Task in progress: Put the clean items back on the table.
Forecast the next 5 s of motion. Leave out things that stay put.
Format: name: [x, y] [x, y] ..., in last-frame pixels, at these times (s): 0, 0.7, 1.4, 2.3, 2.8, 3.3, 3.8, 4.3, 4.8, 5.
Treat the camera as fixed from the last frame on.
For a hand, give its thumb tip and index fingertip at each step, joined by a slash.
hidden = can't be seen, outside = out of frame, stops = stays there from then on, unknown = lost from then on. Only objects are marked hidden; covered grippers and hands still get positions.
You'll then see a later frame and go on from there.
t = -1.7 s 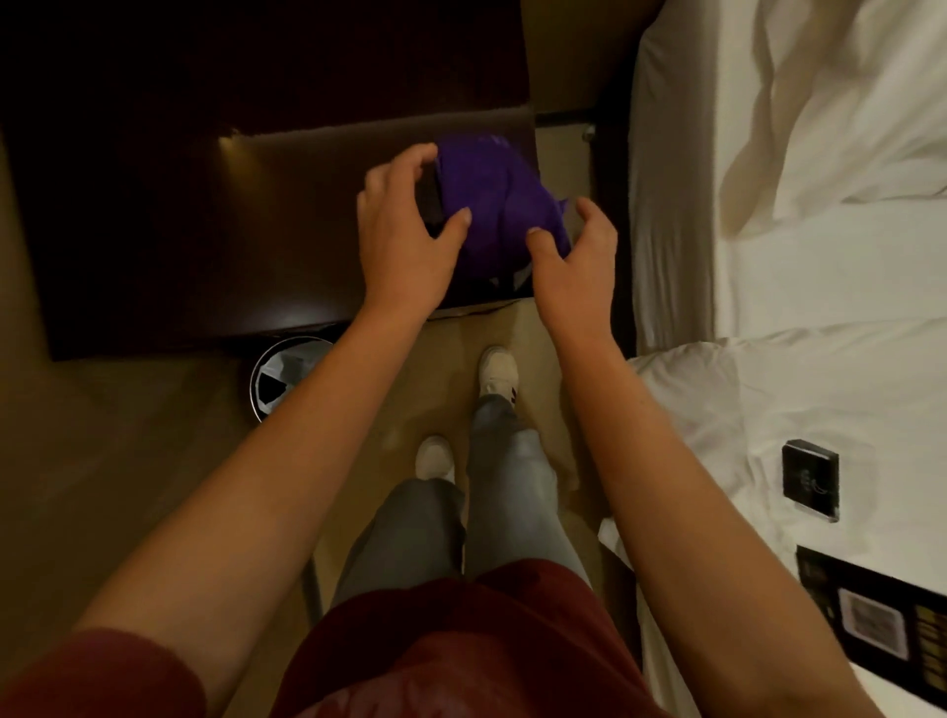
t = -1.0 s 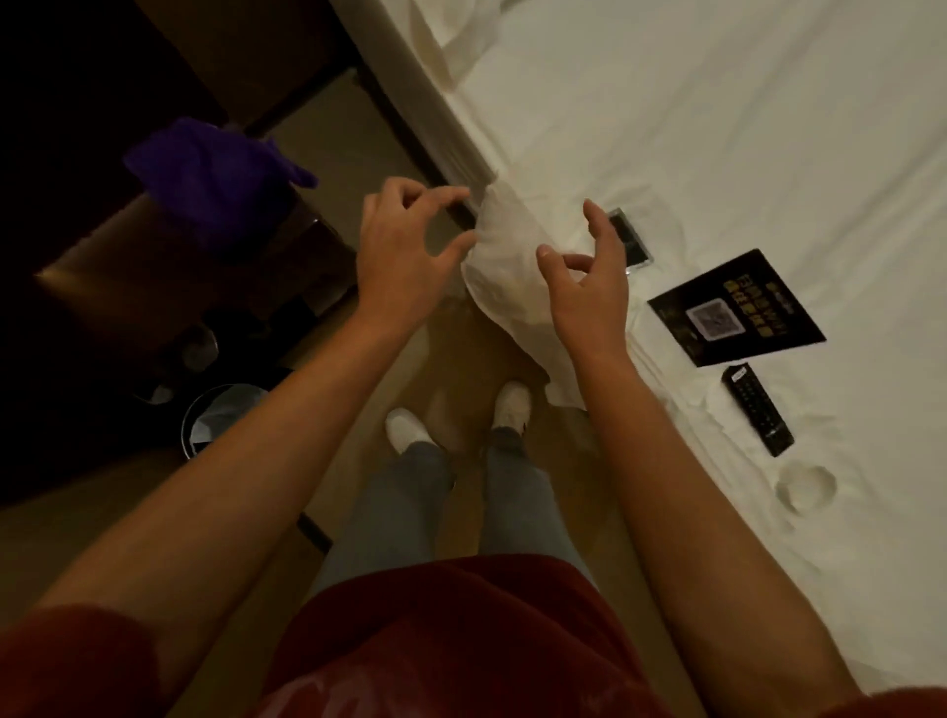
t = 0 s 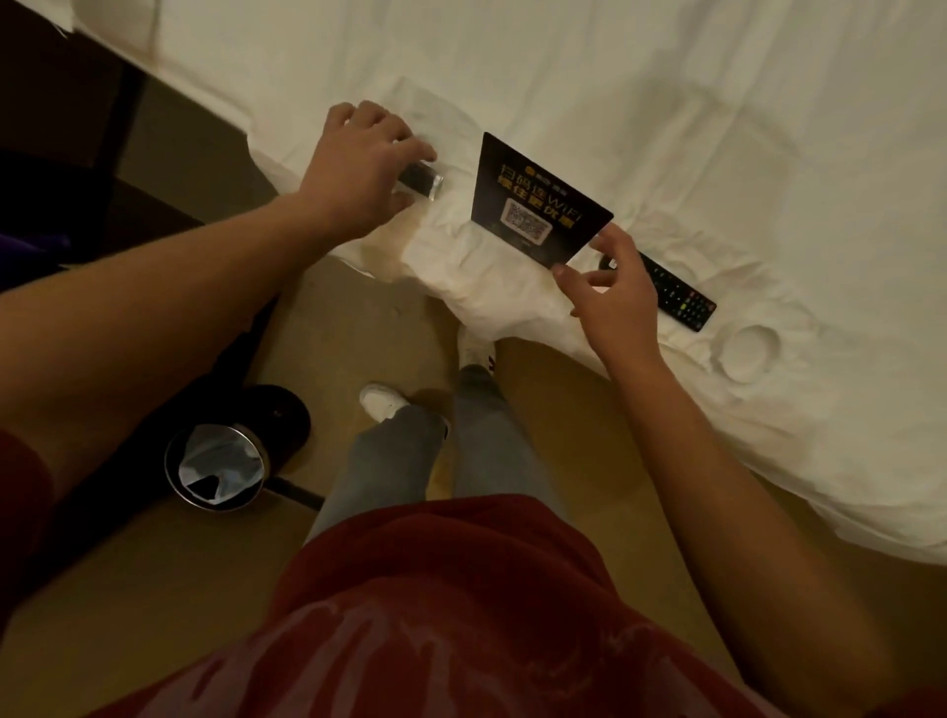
small black acrylic card stand: [416, 178] [325, 155] outside outside outside outside outside outside outside outside
black WiFi QR code sign: [536, 204] [474, 154] outside outside outside outside stops
left hand: [412, 191]/[424, 147] [318, 150]/[320, 118] outside outside outside outside outside outside outside outside
right hand: [560, 263]/[592, 222] [524, 193]/[517, 174] outside outside outside outside outside outside outside outside

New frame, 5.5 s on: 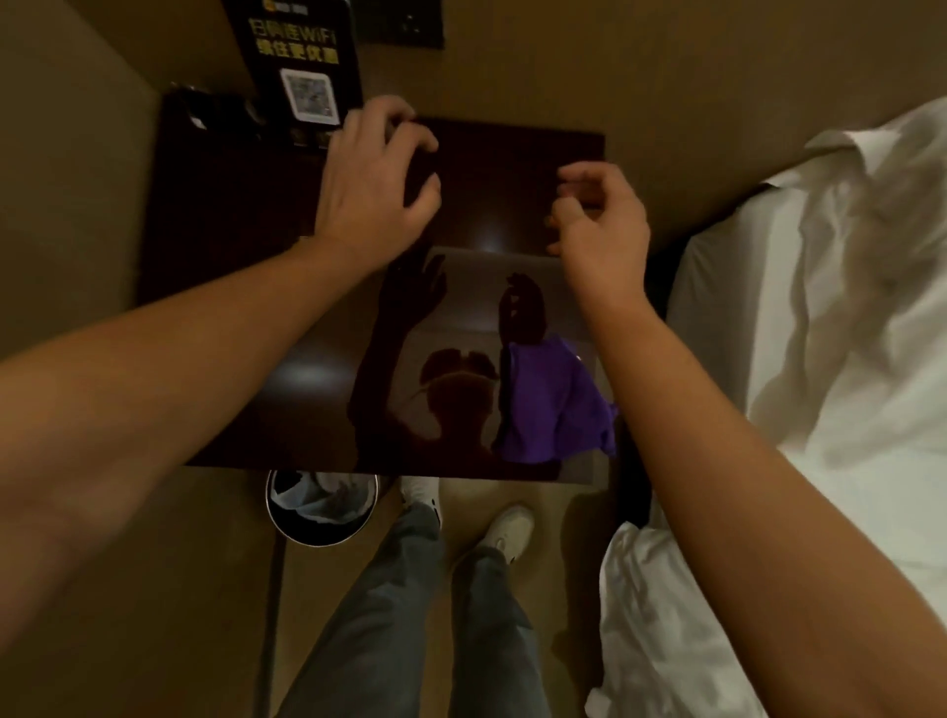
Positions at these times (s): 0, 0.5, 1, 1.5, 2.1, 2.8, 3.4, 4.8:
black remote control: hidden hidden outside outside outside outside outside [752, 303]
round white ashtray: hidden hidden outside outside outside outside outside [880, 420]
left hand: [435, 175]/[422, 143] [677, 318]/[674, 279] [873, 560]/[885, 524] outside outside outside outside [711, 304]/[771, 255]
right hand: [564, 206]/[562, 175] [778, 372]/[788, 344] outside outside outside outside outside [827, 417]/outside

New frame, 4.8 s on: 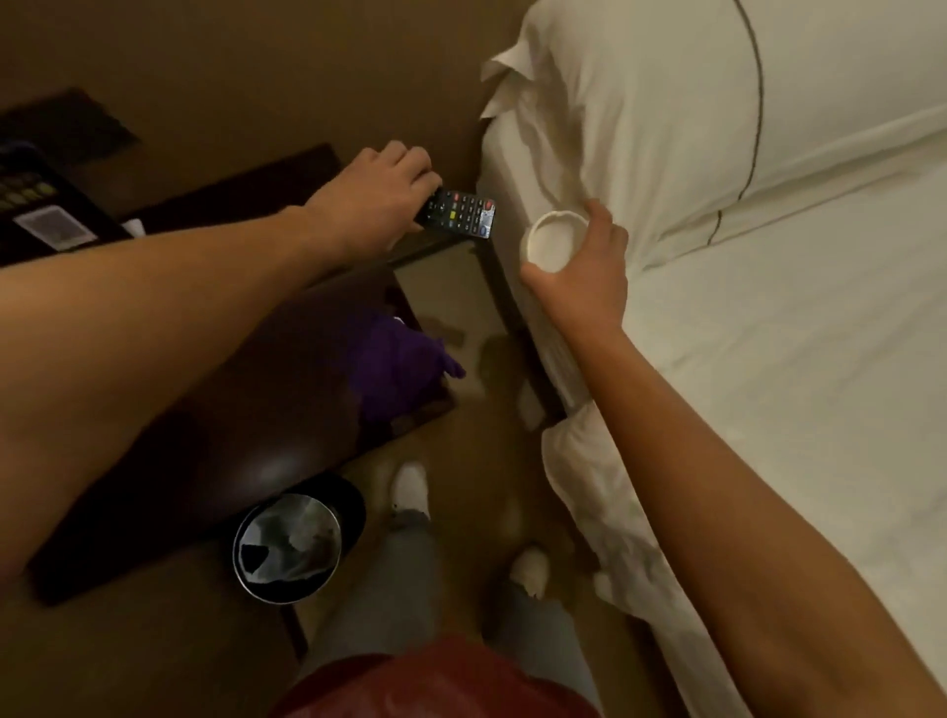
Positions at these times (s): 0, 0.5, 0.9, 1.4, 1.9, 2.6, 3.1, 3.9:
black remote control: [447, 212] [296, 180] [257, 182] [246, 183] [239, 200] [246, 204] [247, 206] [236, 201]
round white ashtray: [558, 246] [380, 180] [321, 155] [301, 155] [299, 171] [305, 175] [306, 177] [298, 175]
left hand: [413, 227]/[429, 174] [266, 204]/[261, 156] [232, 206]/[223, 164] [220, 208]/[211, 165] [218, 222]/[210, 179] [226, 225]/[224, 183] [225, 225]/[226, 183] [222, 217]/[214, 174]
right hand: [520, 262]/[586, 200] [360, 207]/[389, 144] [310, 185]/[323, 117] [293, 187]/[305, 125] [294, 201]/[301, 135] [301, 203]/[308, 140] [301, 206]/[308, 142] [289, 206]/[290, 138]

